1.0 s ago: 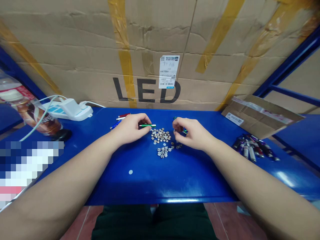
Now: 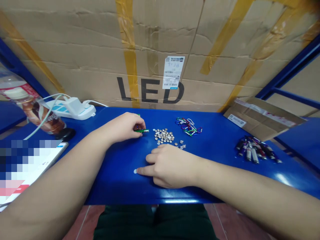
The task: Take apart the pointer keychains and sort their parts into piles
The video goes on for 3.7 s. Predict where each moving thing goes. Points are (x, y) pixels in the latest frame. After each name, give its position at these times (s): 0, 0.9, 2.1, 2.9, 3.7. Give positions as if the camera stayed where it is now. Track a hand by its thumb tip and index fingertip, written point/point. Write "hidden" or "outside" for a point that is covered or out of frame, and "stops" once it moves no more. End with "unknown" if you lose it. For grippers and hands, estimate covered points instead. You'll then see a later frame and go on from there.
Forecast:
green pointer body: (142, 131) (135, 132) hidden hidden hidden
left hand: (141, 134)/(143, 131) (134, 134)/(136, 131) (147, 137)/(147, 136) stops
right hand: (150, 177)/(135, 171) (182, 133)/(180, 132) (189, 149)/(176, 143) (180, 156)/(175, 153) (182, 146)/(174, 147)

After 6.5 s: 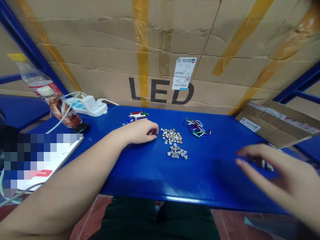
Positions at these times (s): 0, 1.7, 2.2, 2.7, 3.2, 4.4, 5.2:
black pointer body: hidden (243, 138) (169, 134) (168, 136) (169, 133) (170, 132) (173, 144)
black carabiner clip: hidden (240, 132) (178, 131) (181, 138) (178, 131) stops
left hand: (154, 137)/(155, 137) (159, 140)/(160, 140) (177, 142)/(171, 140) (174, 139)/(176, 141) (170, 137)/(169, 137) (171, 136)/(174, 134) (181, 140)/(175, 133)
right hand: (241, 157)/(236, 157) (245, 132)/(245, 126) (171, 136)/(173, 134) (177, 143)/(179, 139) (182, 130)/(178, 131) (180, 134)/(177, 131) (178, 130)/(184, 130)

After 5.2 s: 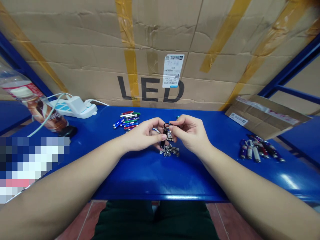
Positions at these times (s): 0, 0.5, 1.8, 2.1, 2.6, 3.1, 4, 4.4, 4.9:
black pointer body: (163, 142) (162, 133) (163, 146) (160, 153) (145, 126) (154, 125) (162, 128) (163, 130) (164, 135)
black carabiner clip: (167, 127) (166, 124) (165, 129) (164, 127) (193, 125) hidden hidden hidden hidden
silver end cap: hidden hidden hidden hidden hidden (163, 126) (169, 129) (169, 130) (169, 135)
left hand: (171, 137)/(166, 131) (167, 127)/(163, 125) (170, 138)/(165, 129) (171, 145)/(167, 132) (153, 116)/(152, 115) (163, 129)/(161, 123) (163, 130)/(167, 130) (164, 132)/(168, 134) (168, 133)/(162, 141)
right hand: (167, 127)/(174, 127) (167, 126)/(168, 122) (169, 130)/(169, 132) (166, 130)/(168, 129) (191, 125)/(192, 125) (171, 124)/(172, 130) (167, 129)/(172, 133) (168, 131)/(171, 136) (170, 136)/(172, 141)

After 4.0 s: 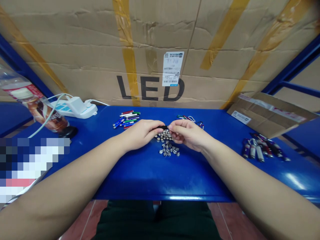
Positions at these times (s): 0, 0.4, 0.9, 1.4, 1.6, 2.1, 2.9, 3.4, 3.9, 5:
black pointer body: (162, 127) (163, 130) (164, 134) (161, 126) (157, 128) (159, 124) (157, 126) (140, 130) (139, 130) (132, 129)
silver end cap: (169, 128) (169, 130) (169, 134) (169, 127) (167, 128) (168, 127) (180, 129) (180, 141) (181, 145) (181, 145)
left hand: (163, 130)/(167, 129) (164, 132)/(168, 133) (167, 133)/(162, 141) (163, 125)/(160, 128) (161, 120)/(155, 130) (159, 116)/(155, 129) (154, 129)/(151, 126) (134, 132)/(133, 129) (138, 134)/(135, 130) (138, 114)/(132, 105)
right hand: (166, 128)/(172, 132) (168, 130)/(171, 135) (170, 136)/(172, 141) (168, 127)/(170, 132) (168, 130)/(169, 135) (169, 128)/(171, 133) (182, 132)/(184, 131) (183, 144)/(180, 145) (200, 122)/(199, 120) (239, 160)/(235, 157)

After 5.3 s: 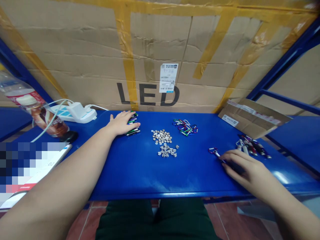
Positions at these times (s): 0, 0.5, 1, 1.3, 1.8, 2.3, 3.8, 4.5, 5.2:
purple pointer body: (220, 158) (220, 156) (205, 142) (193, 148) (158, 131) (154, 130) (152, 133) (150, 129) (156, 136)
purple carabiner clip: (213, 151) (214, 153) (215, 137) (186, 127) (168, 122) (164, 129) (175, 121) (195, 128) (195, 128)
silver end cap: hidden hidden hidden hidden hidden hidden (158, 129) (156, 128) (164, 135)
left hand: (140, 122)/(135, 112) (143, 114)/(139, 111) (136, 111)/(128, 111) (170, 123)/(168, 122) (163, 132)/(166, 129) (158, 130)/(161, 129) (159, 133)/(158, 127) (156, 129)/(156, 128) (164, 136)/(162, 139)
right hand: (223, 163)/(219, 161) (223, 159)/(209, 149) (211, 140)/(216, 143) (183, 131)/(185, 134) (163, 130)/(166, 117) (165, 134)/(168, 133) (177, 123)/(179, 125) (195, 125)/(198, 126) (164, 135)/(169, 140)

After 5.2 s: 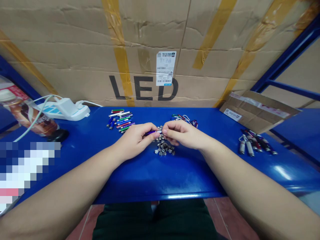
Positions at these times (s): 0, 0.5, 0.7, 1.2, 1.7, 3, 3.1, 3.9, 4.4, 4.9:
purple pointer body: (151, 133) (155, 136) (152, 140) (157, 125) (156, 125) (156, 129) (156, 129) (146, 120) (134, 127) (131, 128)
silver end cap: (160, 132) (161, 135) (163, 132) (166, 125) (164, 126) (170, 128) (171, 128) (169, 137) hidden hidden
left hand: (160, 133)/(159, 136) (164, 134)/(150, 144) (160, 137)/(146, 148) (156, 128)/(153, 131) (155, 119)/(150, 123) (154, 123)/(144, 134) (154, 123)/(144, 133) (144, 115)/(142, 113) (138, 130)/(137, 128) (136, 130)/(133, 127)
right hand: (159, 132)/(166, 137) (162, 136)/(164, 141) (159, 140)/(161, 145) (163, 125)/(168, 132) (164, 126)/(165, 131) (170, 127)/(175, 132) (171, 127)/(176, 132) (173, 142)/(170, 142) (181, 132)/(179, 133) (244, 137)/(247, 137)

